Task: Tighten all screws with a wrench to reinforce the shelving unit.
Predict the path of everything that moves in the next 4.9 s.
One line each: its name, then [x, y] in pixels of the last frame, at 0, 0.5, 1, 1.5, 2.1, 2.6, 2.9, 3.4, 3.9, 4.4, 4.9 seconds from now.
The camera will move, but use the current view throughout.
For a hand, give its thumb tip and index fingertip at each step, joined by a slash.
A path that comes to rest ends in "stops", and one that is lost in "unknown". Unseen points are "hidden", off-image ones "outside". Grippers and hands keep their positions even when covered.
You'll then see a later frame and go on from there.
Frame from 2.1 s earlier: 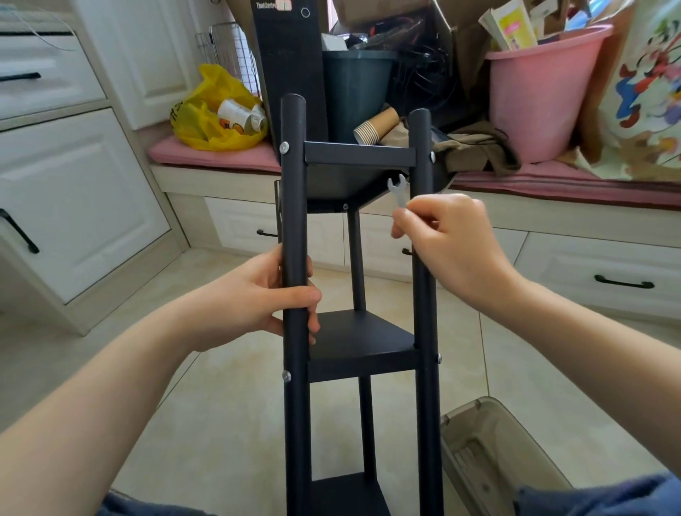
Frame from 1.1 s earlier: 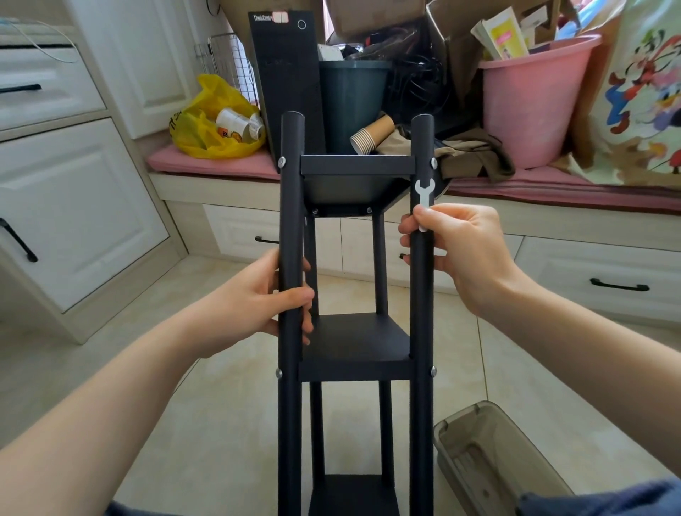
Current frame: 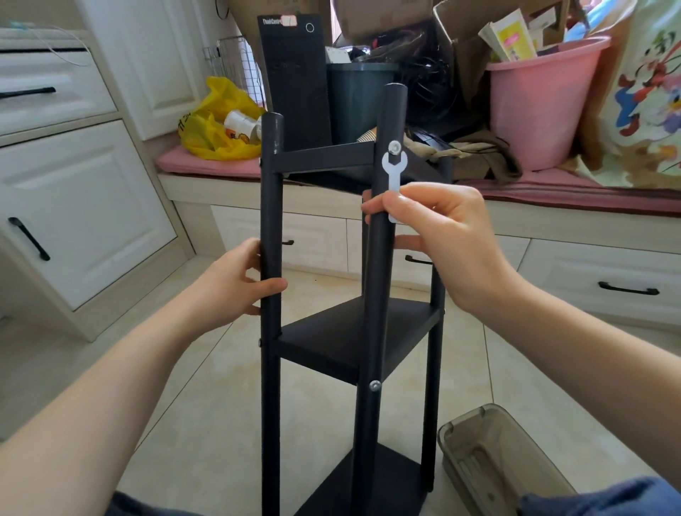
black three-tier shelving unit: [356, 335] [353, 338] [355, 336] [366, 338] [361, 338] [348, 337] [347, 338] [342, 336] [346, 334] [345, 333] [340, 333]
small silver wrench: [394, 183] [372, 185] [369, 182] [351, 203] [353, 204] [330, 191] [322, 186] [321, 185] [320, 185] [323, 188] [314, 186]
left hand: [286, 281]/[280, 259] [378, 326]/[365, 283] [378, 324]/[373, 293] [355, 339]/[358, 285] [332, 336]/[338, 255] [322, 302]/[314, 273] [321, 305]/[313, 275] [318, 305]/[308, 279] [318, 297]/[306, 282] [311, 293]/[296, 292] [302, 291]/[287, 292]
right hand: [386, 198]/[366, 208] [366, 199]/[346, 208] [365, 198]/[345, 208] [350, 221]/[334, 235] [347, 216]/[335, 233] [328, 202]/[315, 218] [318, 194]/[311, 222] [309, 196]/[297, 215] [319, 193]/[309, 216] [320, 199]/[318, 226] [316, 196]/[305, 220]

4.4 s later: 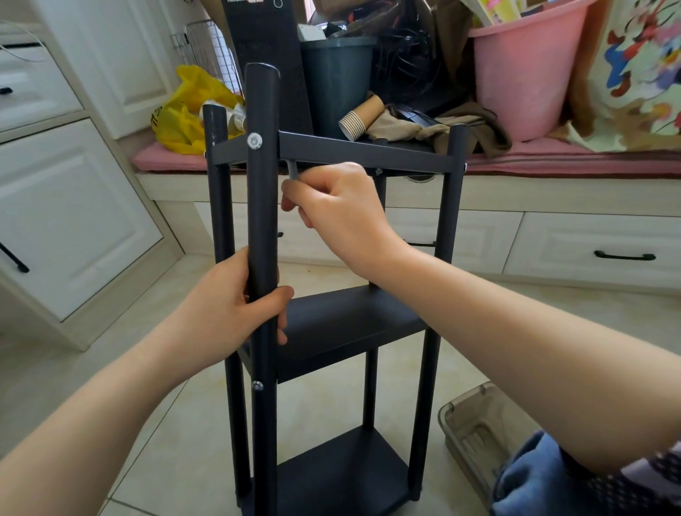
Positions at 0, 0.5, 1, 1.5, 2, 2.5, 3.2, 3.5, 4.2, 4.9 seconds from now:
small silver wrench: [293, 172] [284, 171] [279, 167] [294, 180] [292, 170] [280, 170] [299, 177] [353, 212] [445, 239] [435, 211]
left hand: [291, 288]/[273, 287] [282, 286]/[265, 289] [282, 286]/[265, 287] [286, 286]/[270, 292] [288, 286]/[272, 287] [286, 290]/[266, 294] [289, 287]/[274, 297] [283, 285]/[269, 292] [286, 268]/[277, 277] [278, 287]/[271, 279]
right hand: [292, 185]/[291, 215] [287, 182]/[278, 210] [281, 176]/[269, 196] [296, 193]/[296, 224] [292, 180]/[283, 207] [279, 179]/[269, 201] [294, 187]/[287, 208] [354, 221]/[344, 242] [449, 244]/[438, 259] [432, 219]/[418, 223]

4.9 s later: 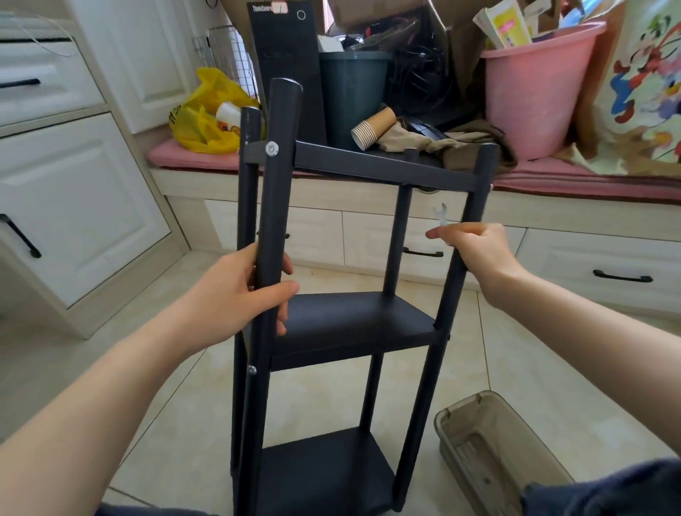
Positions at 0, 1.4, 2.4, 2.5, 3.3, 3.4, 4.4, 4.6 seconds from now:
black three-tier shelving unit: [343, 325] [346, 328] [338, 334] [339, 334] [361, 345] [365, 347] [386, 368] [388, 368]
small silver wrench: [443, 220] [383, 205] [314, 204] [317, 200] [352, 184] [356, 191] [360, 187] [361, 183]
left hand: [293, 282]/[286, 274] [252, 265]/[238, 258] [396, 292]/[385, 316] [397, 293]/[380, 319] [370, 270]/[336, 299] [370, 269]/[333, 299] [376, 278]/[332, 299] [376, 278]/[326, 296]
right hand: [439, 227]/[426, 231] [382, 220]/[368, 235] [318, 221]/[299, 237] [320, 213]/[302, 232] [355, 205]/[343, 226] [363, 210]/[353, 232] [359, 196]/[346, 211] [358, 193]/[349, 214]

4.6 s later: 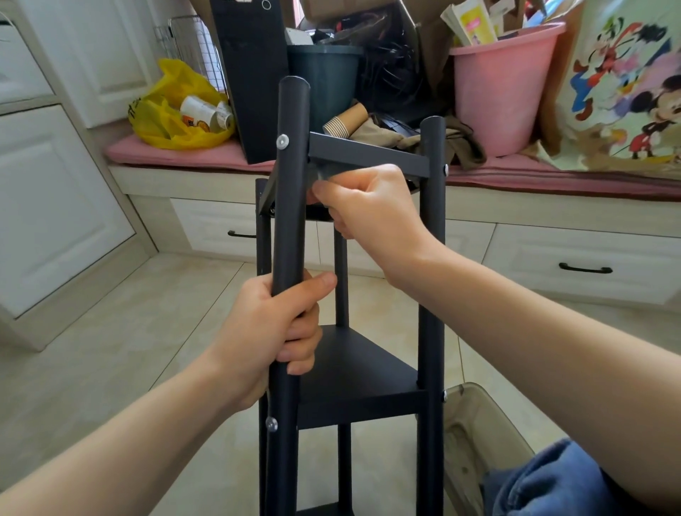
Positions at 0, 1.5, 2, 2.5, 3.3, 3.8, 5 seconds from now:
black three-tier shelving unit: [349, 372] [339, 369] [345, 369] [346, 368] [341, 367] [341, 371] [321, 362]
small silver wrench: [320, 176] [313, 180] [304, 179] [298, 178] [303, 179] hidden [376, 199]
left hand: [335, 277]/[283, 298] [325, 278]/[277, 302] [331, 283]/[288, 309] [334, 285]/[290, 315] [327, 281]/[284, 311] [329, 288]/[289, 308] [307, 274]/[273, 294]
right hand: [319, 187]/[307, 209] [310, 195]/[312, 222] [302, 190]/[296, 220] [298, 187]/[292, 218] [304, 189]/[308, 219] [287, 191]/[281, 219] [375, 207]/[362, 231]

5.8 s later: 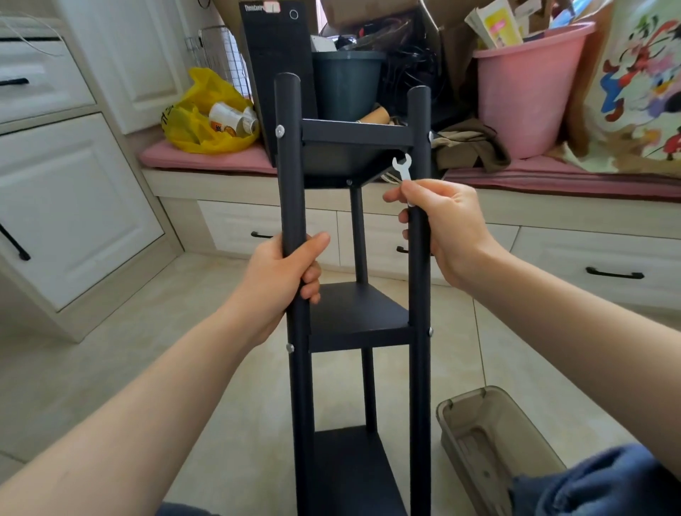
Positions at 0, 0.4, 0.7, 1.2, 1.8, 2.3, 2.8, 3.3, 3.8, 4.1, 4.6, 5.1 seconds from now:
black three-tier shelving unit: [353, 314] [334, 312] [335, 313] [352, 310] [381, 312] [381, 320] [379, 335] [358, 343] [336, 351] stops
small silver wrench: [404, 174] [376, 176] [378, 175] [368, 162] [343, 169] [348, 170] [361, 187] [389, 249] [360, 355] [351, 374] [329, 360] [327, 360]
left hand: [326, 233]/[318, 248] [297, 242]/[292, 249] [303, 286]/[293, 279] [332, 280]/[318, 270] [385, 348]/[334, 322] [400, 379]/[381, 399] [391, 368]/[379, 386] [355, 347]/[354, 376] [316, 340]/[326, 375] [306, 349]/[318, 386] [301, 356]/[314, 389] [300, 356]/[313, 391]
right hand: [403, 185]/[384, 200] [375, 187]/[358, 199] [375, 189]/[360, 198] [371, 176]/[355, 196] [345, 185]/[333, 205] [350, 187]/[336, 204] [361, 201]/[347, 216] [392, 255]/[382, 275] [360, 361]/[356, 382] [349, 384]/[338, 402] [328, 368]/[313, 383] [330, 369]/[318, 389]

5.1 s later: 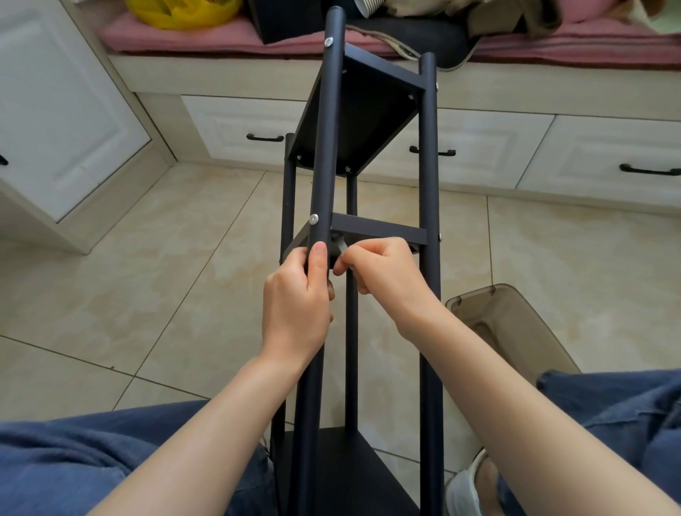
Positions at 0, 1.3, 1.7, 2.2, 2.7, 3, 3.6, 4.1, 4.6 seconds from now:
black three-tier shelving unit: [351, 240] [355, 239] [353, 239] [349, 238] [357, 239] [361, 236] [359, 239] [364, 239] [370, 240]
small silver wrench: [342, 246] [343, 244] [332, 242] [323, 239] [340, 244] [339, 243] [327, 242] [340, 243] [341, 244]
left hand: [312, 241]/[328, 276] [313, 240]/[332, 267] [303, 239]/[320, 273] [298, 239]/[313, 278] [305, 240]/[324, 274] [308, 241]/[330, 272] [306, 243]/[319, 283] [315, 241]/[332, 275] [319, 242]/[333, 280]
right hand: [344, 255]/[333, 274] [339, 247]/[337, 268] [329, 248]/[322, 268] [322, 244]/[316, 269] [340, 251]/[337, 274] [336, 248]/[331, 269] [321, 249]/[313, 269] [339, 250]/[332, 273] [340, 250]/[336, 279]

